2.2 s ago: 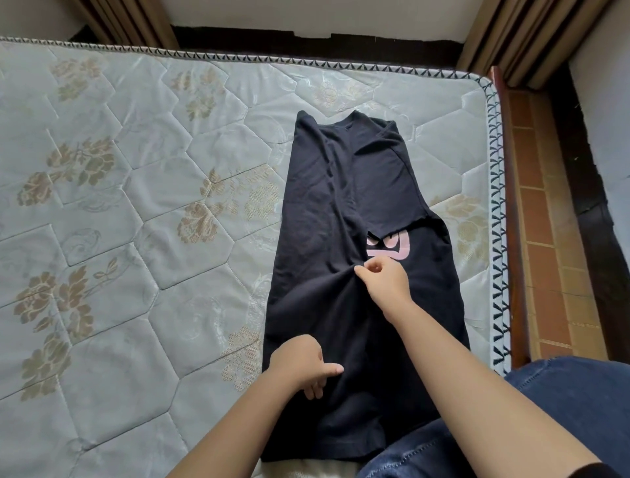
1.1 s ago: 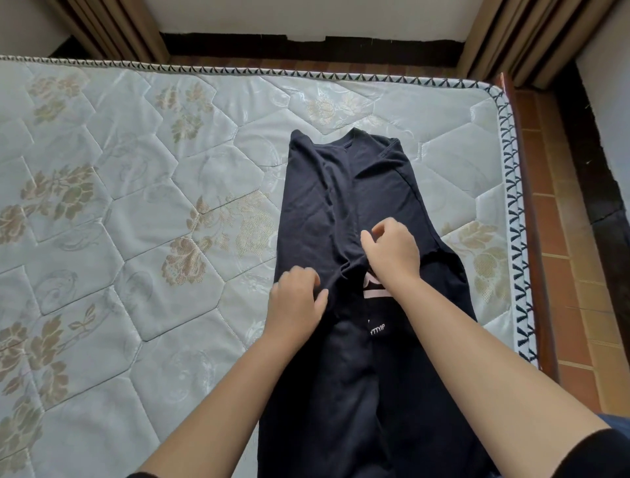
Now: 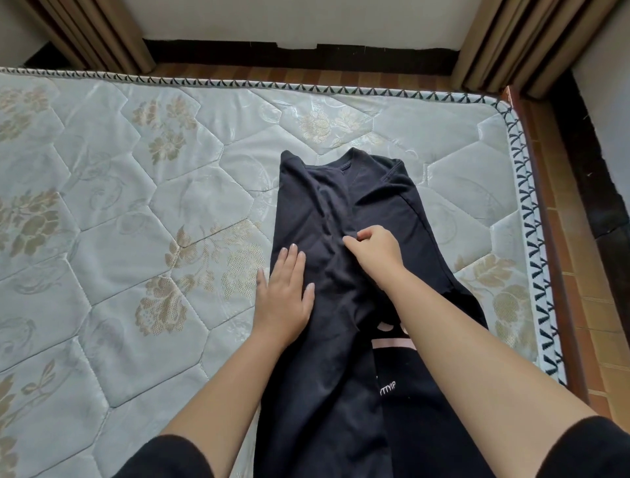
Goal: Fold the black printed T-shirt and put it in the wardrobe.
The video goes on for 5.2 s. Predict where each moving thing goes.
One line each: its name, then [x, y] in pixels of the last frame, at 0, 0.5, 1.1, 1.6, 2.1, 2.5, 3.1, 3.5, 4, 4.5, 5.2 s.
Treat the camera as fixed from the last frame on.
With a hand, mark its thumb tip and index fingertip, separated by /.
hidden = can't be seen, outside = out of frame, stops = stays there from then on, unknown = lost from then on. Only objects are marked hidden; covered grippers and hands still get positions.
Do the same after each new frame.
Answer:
black printed T-shirt: [359, 310] [359, 307] [358, 297] [364, 300] [365, 301] [365, 301] [365, 301] [365, 301] [365, 301] [367, 324] [366, 333]
left hand: [312, 286]/[303, 264] [308, 280]/[298, 250] [301, 278]/[294, 244] [307, 279]/[298, 249] [299, 277]/[298, 256] [300, 277]/[298, 254] [299, 280]/[298, 257] [300, 275]/[298, 250] [298, 322]/[305, 307] [327, 338]/[317, 299] [334, 445]/[316, 396]
right hand: [349, 234]/[357, 237] [338, 202]/[339, 193] [326, 175]/[333, 183] [323, 199]/[340, 194] [287, 228]/[285, 199] [284, 226]/[280, 204] [279, 228]/[284, 199] [348, 240]/[358, 214] [373, 308]/[378, 284] [389, 378]/[401, 389] outside

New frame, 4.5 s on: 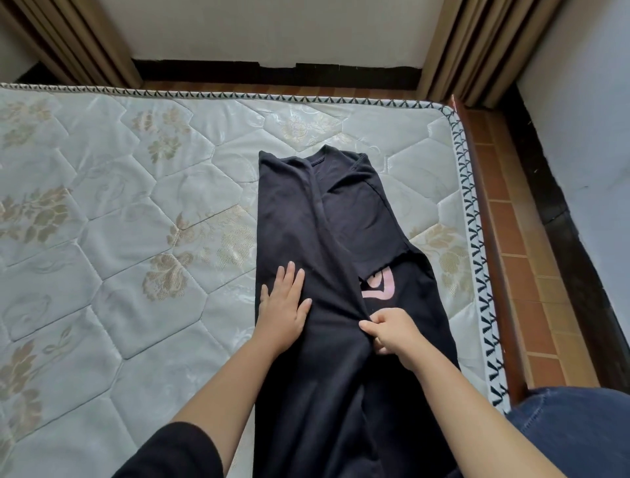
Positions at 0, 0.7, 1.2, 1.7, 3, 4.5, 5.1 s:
left hand: [307, 295]/[299, 265] [315, 376]/[300, 342] [314, 419]/[299, 380] [317, 456]/[304, 397] [283, 310]/[275, 296] [291, 308]/[278, 272] [289, 304]/[279, 272]
right hand: [358, 323]/[368, 328] [346, 418]/[363, 417] outside/[376, 462] outside/[299, 407] [315, 342]/[320, 300] [269, 223]/[270, 198] [310, 316]/[316, 285]

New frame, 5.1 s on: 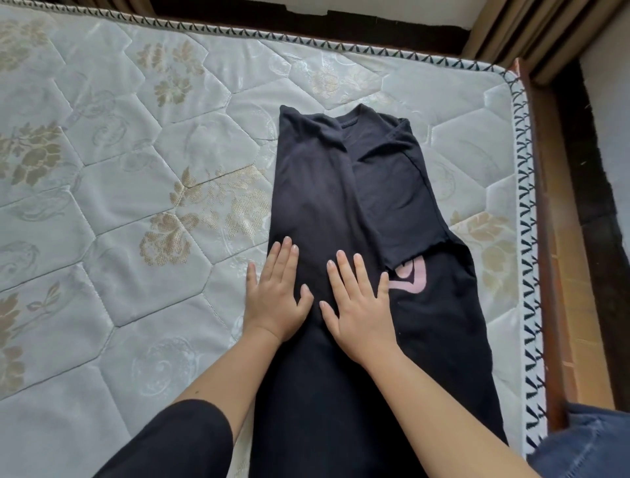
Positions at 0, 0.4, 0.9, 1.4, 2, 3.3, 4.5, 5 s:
black printed T-shirt: [369, 291] [369, 291] [369, 291] [369, 291] [369, 291] [362, 294] [323, 316] [322, 316]
left hand: [303, 286]/[293, 248] [311, 320]/[310, 288] [306, 391]/[296, 342] [308, 413]/[297, 368] outside/[316, 384] [357, 441]/[359, 449] [257, 425]/[293, 457] [267, 461]/outside
right hand: [325, 301]/[334, 267] [348, 337]/[353, 299] [339, 384]/[357, 341] [368, 423]/[383, 357] outside/[384, 373] [461, 459]/[469, 425] outside/[249, 439] [332, 434]/[317, 404]

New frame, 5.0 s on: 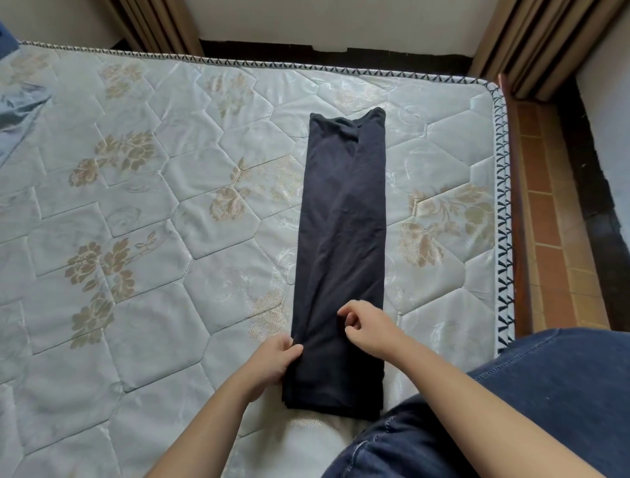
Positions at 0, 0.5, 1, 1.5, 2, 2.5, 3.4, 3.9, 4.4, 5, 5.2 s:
black printed T-shirt: [342, 251] [342, 251] [342, 239] [346, 229] [351, 229] [339, 218] [336, 225] [335, 241] [335, 250] [330, 250] [328, 251]
left hand: [301, 345]/[296, 354] [282, 318]/[279, 335] [296, 227]/[296, 206] [296, 196]/[300, 180] [300, 198]/[300, 187] [298, 202]/[300, 186] [298, 203]/[301, 191] [297, 199]/[297, 190] [318, 243]/[313, 252] [291, 267]/[290, 281] [308, 289]/[302, 300]
right hand: [348, 324]/[337, 309] [343, 343]/[350, 281] [343, 246]/[350, 214] [346, 153]/[366, 141] [367, 139]/[373, 136] [317, 127]/[321, 113] [318, 192]/[316, 186] [351, 244]/[355, 231] [351, 260]/[357, 266] [360, 275]/[373, 277] [351, 286]/[362, 290]

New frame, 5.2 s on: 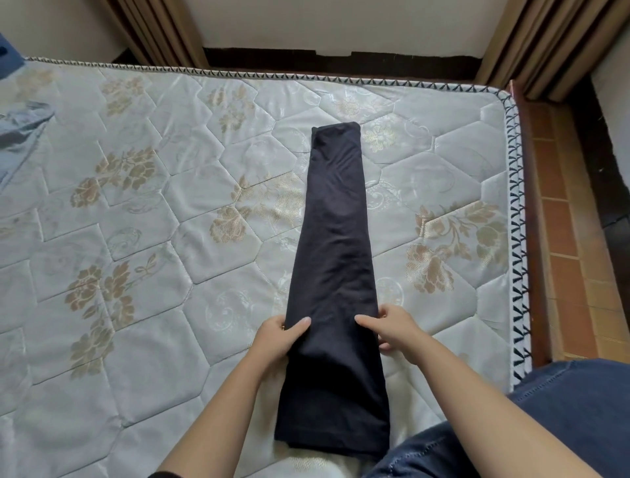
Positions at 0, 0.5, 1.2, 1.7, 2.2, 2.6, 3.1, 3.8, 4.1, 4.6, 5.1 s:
left hand: [310, 318]/[305, 329] [309, 367]/[310, 363] [309, 419]/[304, 394] [291, 372]/[265, 381] [309, 365]/[303, 333] [321, 306]/[321, 283] [330, 287]/[326, 260] stops
right hand: [355, 316]/[368, 321] [354, 376]/[354, 372] [373, 430]/[380, 421] [378, 441]/[397, 434] [344, 363]/[360, 324] [338, 334]/[338, 308] [333, 272]/[330, 249] [326, 235]/[317, 214] [319, 208]/[312, 181] [302, 175]/[303, 152] [301, 188]/[301, 168]

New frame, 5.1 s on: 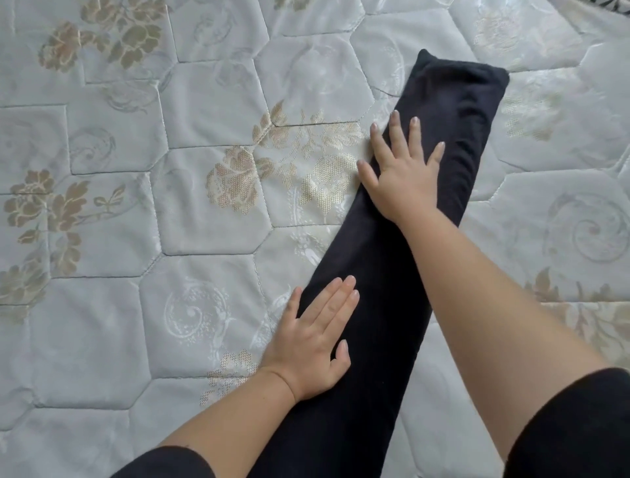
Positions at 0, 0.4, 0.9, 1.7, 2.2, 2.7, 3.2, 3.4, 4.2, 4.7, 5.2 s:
black printed T-shirt: [382, 256] [382, 256] [382, 256] [382, 256] [382, 256] [358, 274] [357, 282] [363, 296] [374, 277] [375, 266] [373, 268]
left hand: [342, 339]/[353, 287] [343, 338]/[352, 287] [342, 356]/[355, 291] outside/[294, 425] outside/[248, 434] outside outside/[252, 472] outside [280, 404]/[273, 434] [289, 390]/[287, 403] [293, 390]/[271, 417]
right hand: [360, 159]/[374, 122] [365, 270]/[385, 239] [341, 382]/[373, 335] outside/[376, 452] outside outside outside outside [404, 468]/outside [406, 437]/[413, 453] [403, 433]/outside

